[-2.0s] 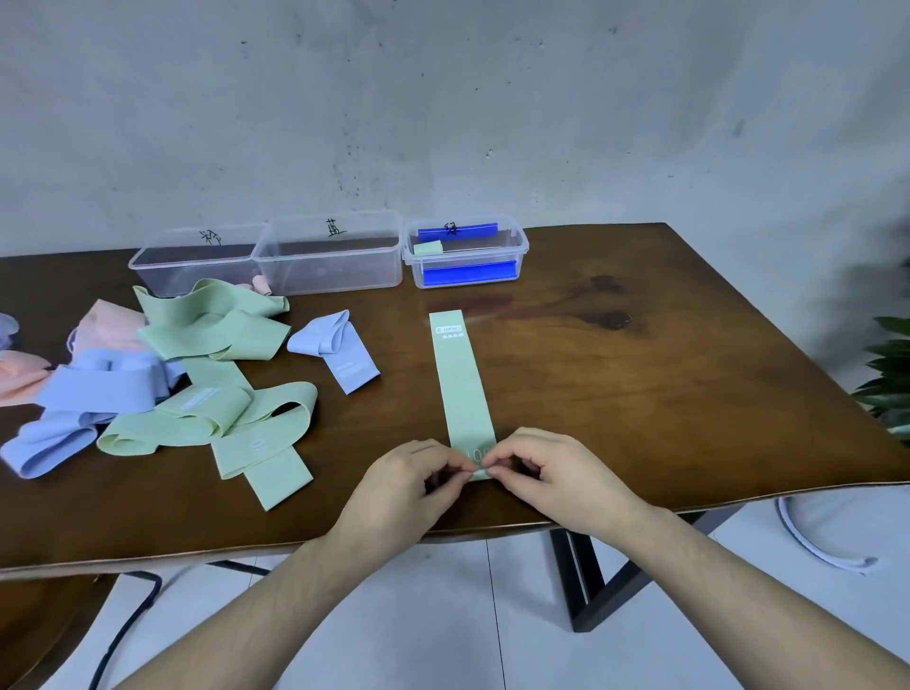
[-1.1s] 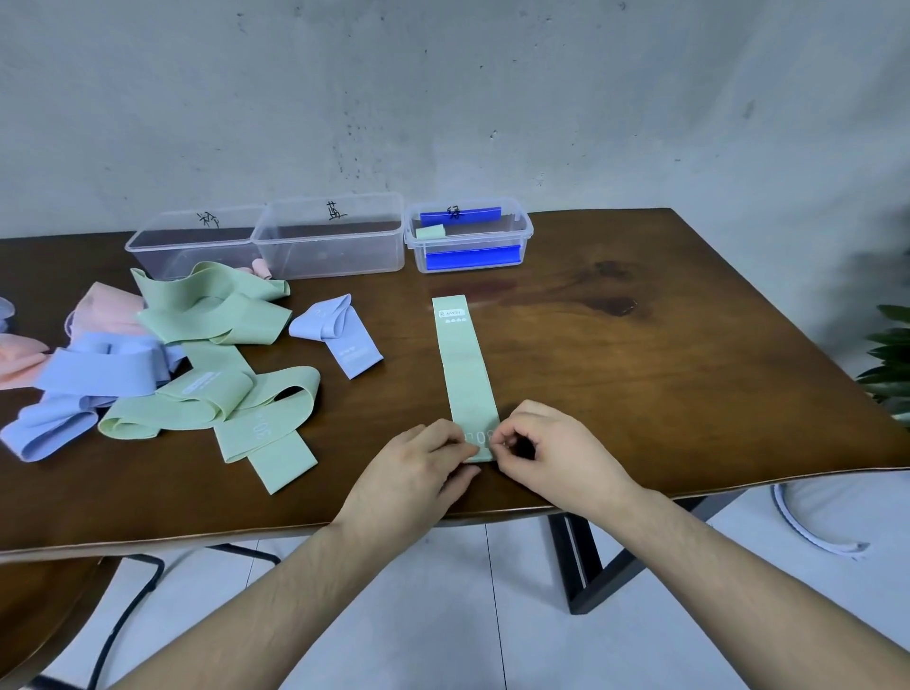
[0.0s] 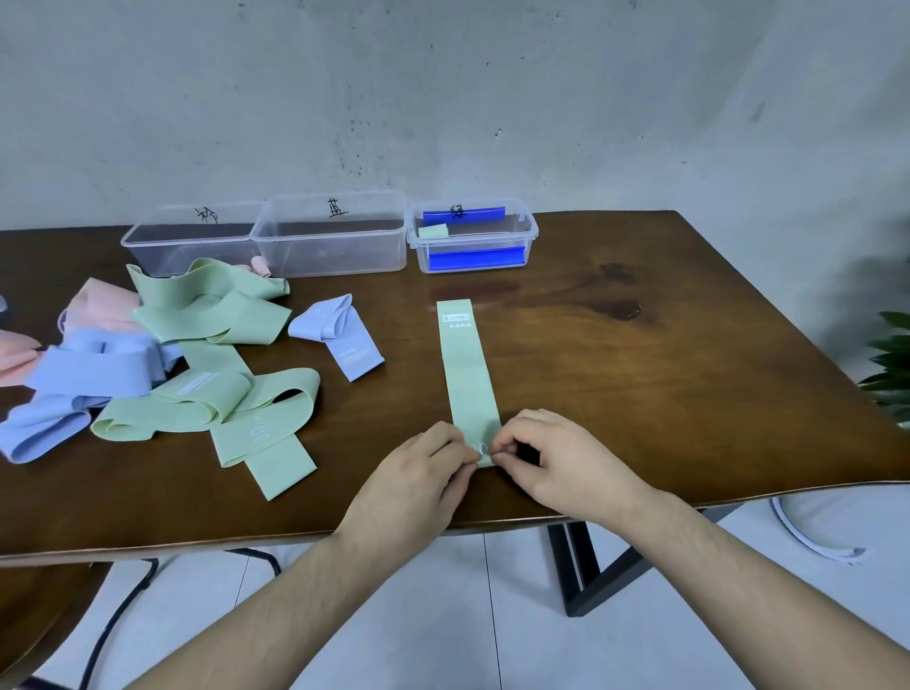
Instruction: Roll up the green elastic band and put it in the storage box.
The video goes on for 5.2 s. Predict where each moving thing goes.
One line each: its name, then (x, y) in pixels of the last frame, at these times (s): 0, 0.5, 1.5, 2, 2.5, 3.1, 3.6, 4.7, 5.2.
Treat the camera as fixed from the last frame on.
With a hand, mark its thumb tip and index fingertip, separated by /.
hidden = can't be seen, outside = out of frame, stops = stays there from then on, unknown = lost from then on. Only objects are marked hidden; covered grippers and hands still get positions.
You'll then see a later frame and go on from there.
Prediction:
left hand: (473, 466)/(479, 461) (472, 459)/(477, 448) (478, 461)/(485, 448) (473, 447)/(480, 441) (474, 454)/(477, 440) (473, 435)/(480, 422) (467, 445)/(469, 422) (474, 463)/(480, 446) (473, 459)/(476, 445)
right hand: (497, 456)/(492, 460) (488, 462)/(479, 445) (494, 460)/(486, 443) (493, 458)/(483, 434) (495, 455)/(484, 430) (491, 437)/(480, 415) (494, 434)/(482, 408) (501, 459)/(487, 427) (498, 456)/(488, 434)

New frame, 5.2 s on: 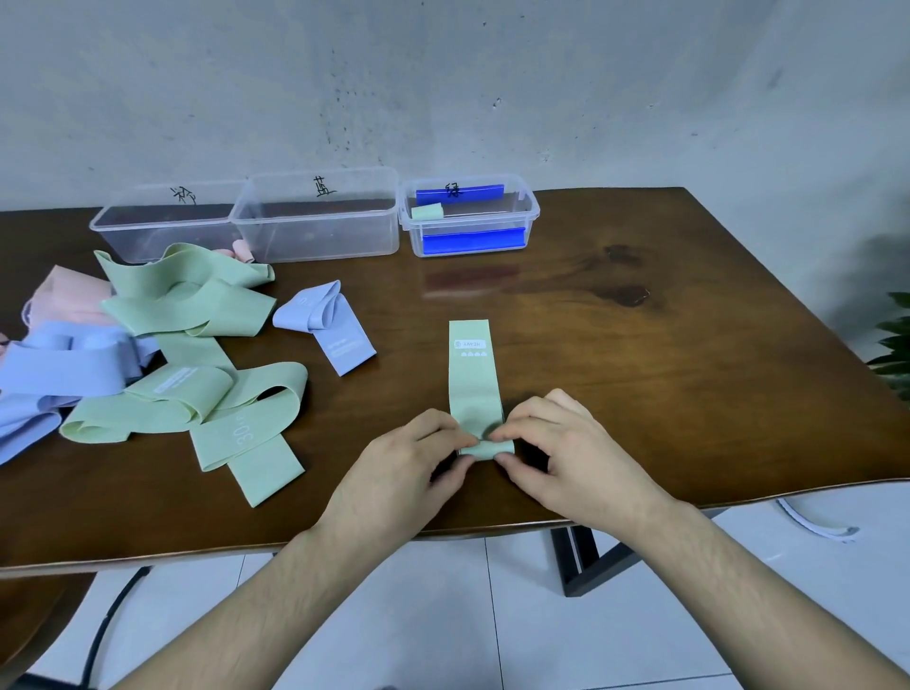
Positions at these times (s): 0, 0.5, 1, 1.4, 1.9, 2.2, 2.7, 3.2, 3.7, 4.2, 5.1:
green elastic band: (475, 391) (475, 388) (474, 382) (474, 381) (472, 374) (473, 371) (472, 367) (476, 368) (481, 392) (481, 385) (484, 393)
left hand: (471, 460)/(474, 445) (468, 464)/(473, 432) (465, 445)/(473, 422) (463, 442)/(475, 417) (462, 423)/(473, 400) (463, 404)/(477, 383) (470, 409)/(475, 375) (468, 396)/(472, 367) (470, 417)/(476, 393) (467, 400)/(474, 374) (472, 413)/(477, 384)
right hand: (497, 456)/(487, 432) (498, 454)/(492, 425) (492, 441)/(486, 417) (491, 437)/(481, 412) (486, 416)/(481, 404) (487, 401)/(475, 380) (485, 384)/(477, 370) (480, 397)/(473, 367) (488, 417)/(482, 393) (488, 408)/(477, 379) (493, 412)/(480, 383)

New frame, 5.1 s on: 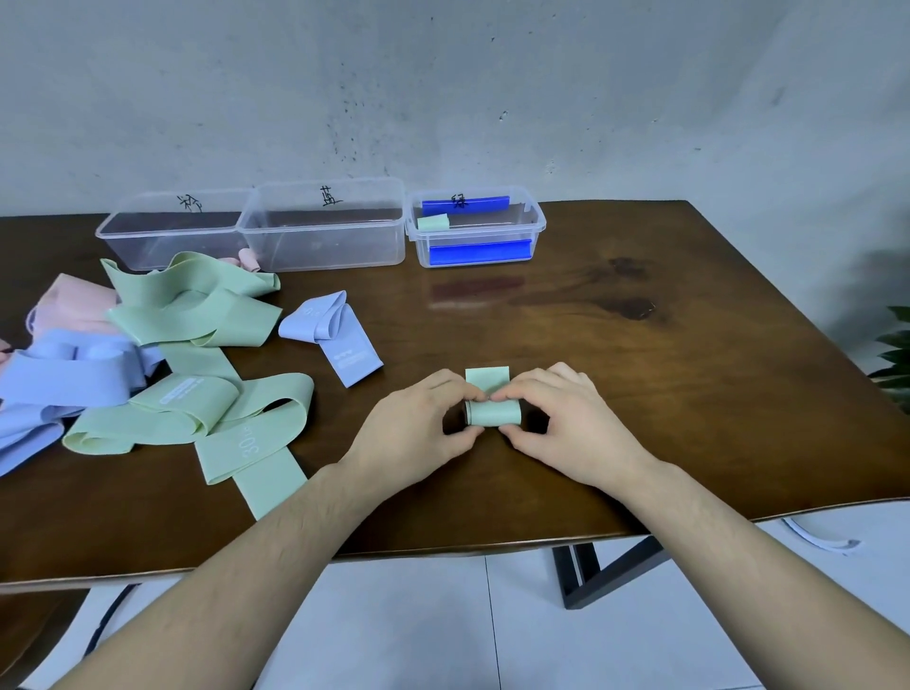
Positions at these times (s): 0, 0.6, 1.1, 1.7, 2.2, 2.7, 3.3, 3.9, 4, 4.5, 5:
green elastic band: (492, 407) (496, 444) (495, 431) (496, 429) (493, 416) (491, 401) (476, 360) (409, 336) (406, 333) (379, 301) (431, 204)
left hand: (480, 427)/(485, 398) (483, 467)/(483, 440) (481, 438)/(487, 406) (476, 424)/(485, 409) (478, 434)/(482, 401) (480, 414)/(480, 381) (456, 358)/(471, 350) (412, 350)/(447, 346) (408, 349)/(445, 346) (366, 297)/(375, 286) (425, 200)/(418, 204)
right hand: (501, 426)/(489, 397) (506, 463)/(493, 431) (503, 441)/(490, 417) (499, 437)/(491, 414) (500, 429)/(487, 382) (496, 410)/(486, 385) (471, 374)/(483, 336) (411, 361)/(398, 308) (399, 354)/(389, 302) (364, 317)/(382, 278) (441, 220)/(436, 188)

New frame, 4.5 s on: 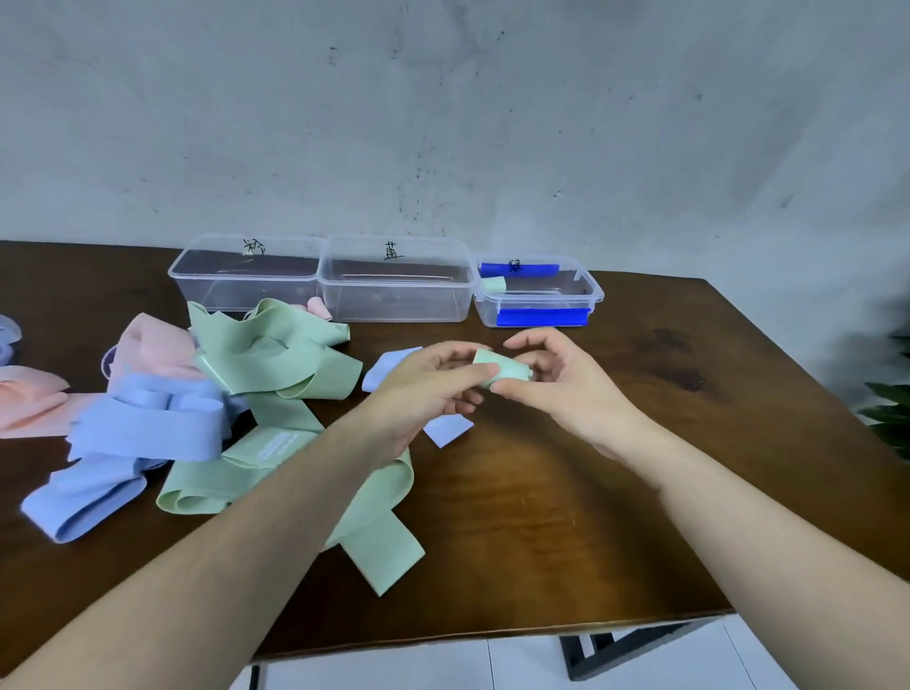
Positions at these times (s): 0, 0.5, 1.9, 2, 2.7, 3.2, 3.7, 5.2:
green elastic band: (502, 368) (529, 276) (501, 292) (499, 294) (493, 294) stops
left hand: (494, 364)/(491, 352) (527, 273)/(511, 273) (491, 250)/(487, 243) (490, 252)/(485, 247) (490, 258)/(486, 255) (486, 262)/(486, 259) (485, 261)/(488, 258) (474, 321)/(473, 314)
right hand: (492, 383)/(504, 346) (541, 292)/(537, 262) (512, 295)/(512, 296) (511, 297)/(510, 298) (501, 301)/(503, 287) (499, 300)/(505, 288) (499, 303)/(505, 289) (479, 328)/(484, 329)

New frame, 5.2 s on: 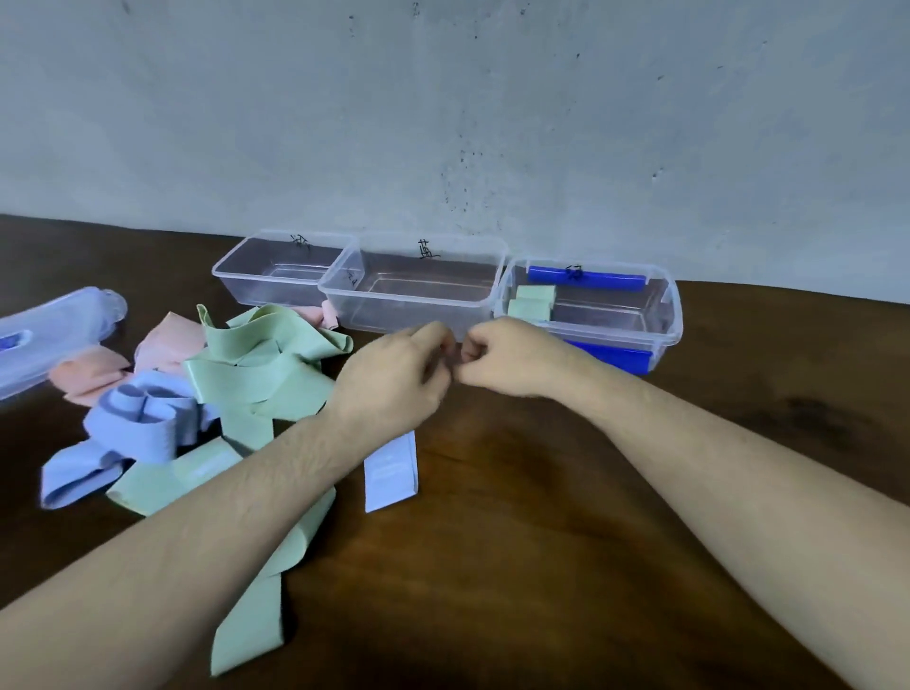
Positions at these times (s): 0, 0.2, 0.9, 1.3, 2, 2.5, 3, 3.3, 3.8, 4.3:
green elastic band: (301, 529) (301, 529) (336, 503) (380, 457) (570, 487) (562, 520) (570, 505) (563, 512) (590, 501) (591, 504)
left hand: (443, 363)/(447, 352) (399, 418)/(403, 401) (273, 506)/(304, 474) (282, 457)/(315, 440) (409, 450)/(479, 498) (529, 430)/(544, 406) (596, 400)/(587, 396) (578, 398)/(568, 385) (576, 592)/(575, 584) outside
right hand: (451, 371)/(461, 372) (412, 416)/(417, 411) (289, 509)/(294, 476) (302, 485)/(324, 448) (475, 544)/(459, 478) (519, 593)/(525, 597) (587, 518)/(604, 540) (591, 511)/(620, 529) (619, 560)/(615, 554) outside/(569, 662)

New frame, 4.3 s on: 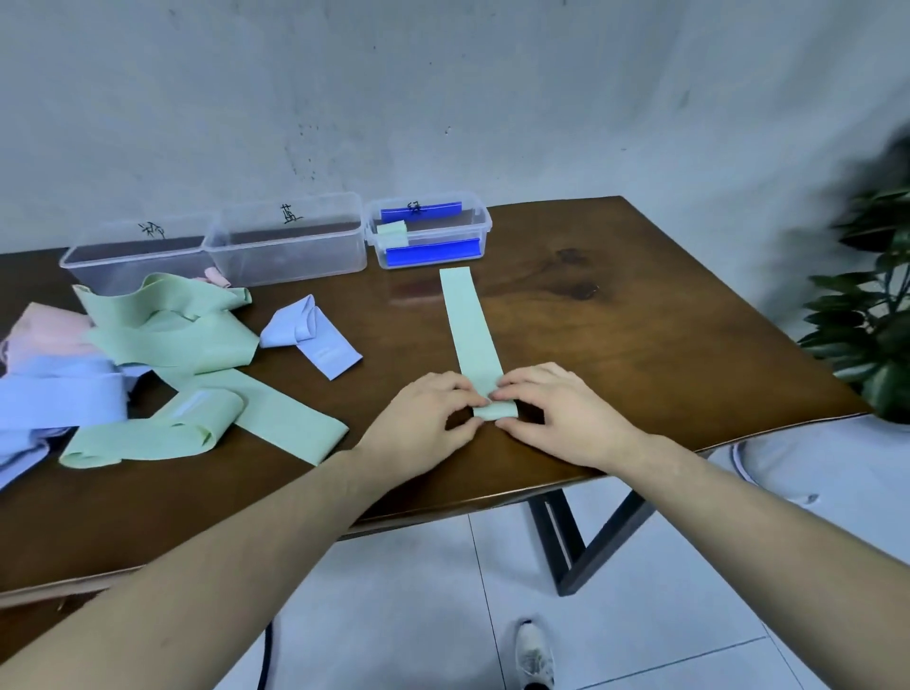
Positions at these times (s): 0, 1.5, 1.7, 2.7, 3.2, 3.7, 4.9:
green elastic band: (473, 346) (491, 360) (490, 361) (490, 362) (489, 360) (487, 358) (490, 368)
left hand: (483, 419)/(491, 401) (506, 440)/(512, 436) (506, 438)/(514, 435) (505, 444)/(507, 437) (505, 432)/(505, 434) (504, 429)/(497, 424) (502, 438)/(503, 432)
right hand: (498, 419)/(487, 392) (528, 435)/(519, 429) (528, 433)/(522, 432) (526, 441)/(518, 432) (525, 432)/(520, 430) (521, 423)/(510, 408) (528, 436)/(517, 425)

